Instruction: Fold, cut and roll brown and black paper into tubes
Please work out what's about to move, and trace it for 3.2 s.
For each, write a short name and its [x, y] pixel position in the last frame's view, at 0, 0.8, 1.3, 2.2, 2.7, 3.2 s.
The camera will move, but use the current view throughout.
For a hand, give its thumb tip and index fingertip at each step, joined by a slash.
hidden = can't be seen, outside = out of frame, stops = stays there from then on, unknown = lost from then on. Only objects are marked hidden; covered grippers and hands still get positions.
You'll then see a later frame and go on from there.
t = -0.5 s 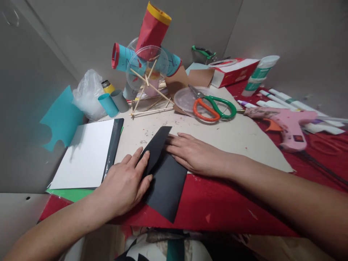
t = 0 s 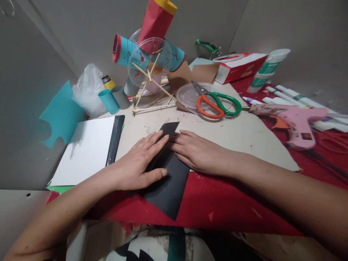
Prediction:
black paper sheet: [169, 178] [167, 169] [158, 163] [158, 147] [168, 147] [165, 142]
orange and green scissors: [213, 102] [213, 102] [213, 102] [202, 102] [240, 98] [320, 240]
left hand: [166, 173]/[169, 138] [164, 174]/[162, 142] [134, 144]/[137, 128] [184, 198]/[174, 162] [176, 158]/[160, 125] [162, 147]/[159, 140]
right hand: [174, 153]/[160, 148] [180, 152]/[173, 129] [182, 136]/[176, 119] [204, 112]/[210, 106] [224, 121]/[227, 116] [248, 230]/[245, 209]

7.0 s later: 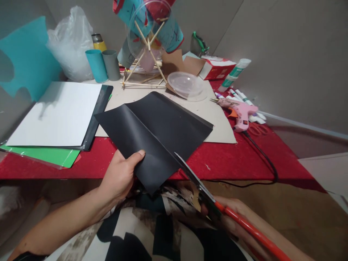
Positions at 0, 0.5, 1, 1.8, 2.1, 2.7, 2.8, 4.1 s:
black paper sheet: [154, 136] [154, 137] [154, 138] [153, 138] [155, 140] [152, 143] [152, 143] [161, 148]
orange and green scissors: [217, 205] [215, 203] [215, 203] [215, 201] [217, 201] [215, 198] stops
left hand: [147, 150]/[141, 140] [148, 150]/[143, 142] [147, 150]/[143, 143] [146, 150]/[143, 144] [146, 153]/[145, 146] [146, 155]/[143, 147] [146, 155]/[143, 147] [154, 160]/[151, 148]
right hand: [219, 208]/[215, 222] [222, 218]/[213, 214] unknown

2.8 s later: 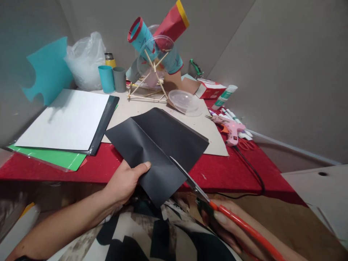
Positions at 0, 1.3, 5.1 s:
black paper sheet: [157, 151] [164, 156] [184, 173]
left hand: [151, 161]/[147, 154] [159, 166]/[155, 155] [159, 144]/[163, 140]
right hand: [212, 211]/[205, 226] [210, 211]/[218, 229] unknown

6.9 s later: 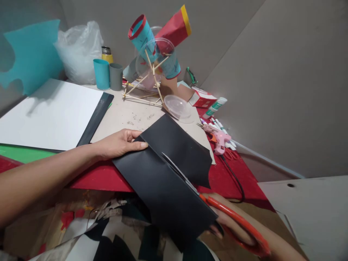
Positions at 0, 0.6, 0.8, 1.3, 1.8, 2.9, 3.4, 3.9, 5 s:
black paper sheet: [166, 175] [163, 179] [163, 181] [162, 183] [163, 185] [166, 189] [163, 192] [161, 197] [158, 206]
orange and green scissors: [208, 200] [203, 200] [203, 201] [199, 202] [198, 202] [195, 197] [193, 197] [191, 197] [187, 200]
left hand: [151, 146]/[156, 146] [150, 149]/[152, 150] [150, 149]/[153, 149] [150, 152]/[151, 153] [150, 154]/[152, 155] [150, 152]/[150, 159] [150, 153]/[149, 159] [152, 153]/[146, 162] [152, 162]/[148, 169]
right hand: [193, 218]/[206, 224] [192, 209]/[200, 223] [192, 211]/[202, 223] [195, 212]/[207, 229] [186, 212]/[210, 233] [187, 216]/[189, 226] unknown

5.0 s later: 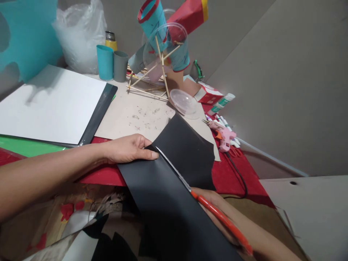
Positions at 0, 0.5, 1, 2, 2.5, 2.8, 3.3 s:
black paper sheet: [171, 203] [173, 205] [173, 207] [174, 209] [169, 214] [167, 215] [164, 216]
orange and green scissors: [197, 196] [201, 195] [201, 196] [204, 197] [206, 201] [202, 200] [196, 195]
left hand: [164, 157]/[159, 164] [161, 144]/[152, 156] [161, 146]/[150, 156] [161, 152]/[166, 145] [157, 157]/[168, 153] [156, 159]/[166, 157] [154, 159]/[164, 157]
right hand: [193, 207]/[184, 210] [186, 201]/[184, 210] [185, 208]/[180, 208] [192, 208]/[181, 199] [193, 211]/[182, 197] [189, 209]/[178, 192] [181, 205]/[179, 206]

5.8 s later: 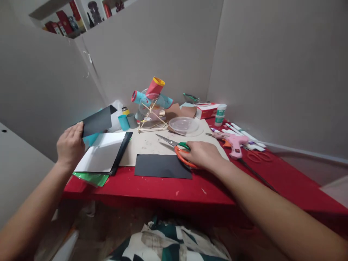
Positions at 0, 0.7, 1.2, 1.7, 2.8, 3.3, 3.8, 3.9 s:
black paper sheet: [162, 166] [159, 166] [159, 158] [162, 152] [138, 128] [134, 126] [140, 130] [141, 133]
black paper offcut with folded edge: [98, 121] [108, 150] stops
orange and green scissors: [181, 150] [196, 142] stops
left hand: [85, 138]/[87, 123] [137, 157]/[137, 156] [138, 134]/[138, 140] [141, 146]/[152, 136] [143, 140]/[146, 141] [141, 139]/[144, 143] [148, 144]/[151, 146] [150, 146]/[153, 149]
right hand: [180, 150]/[189, 152] [163, 157]/[163, 153] [156, 148]/[163, 152] [158, 141]/[162, 144] [160, 149]/[163, 151] [167, 143]/[169, 146] [157, 144]/[163, 152] [157, 145]/[163, 153]

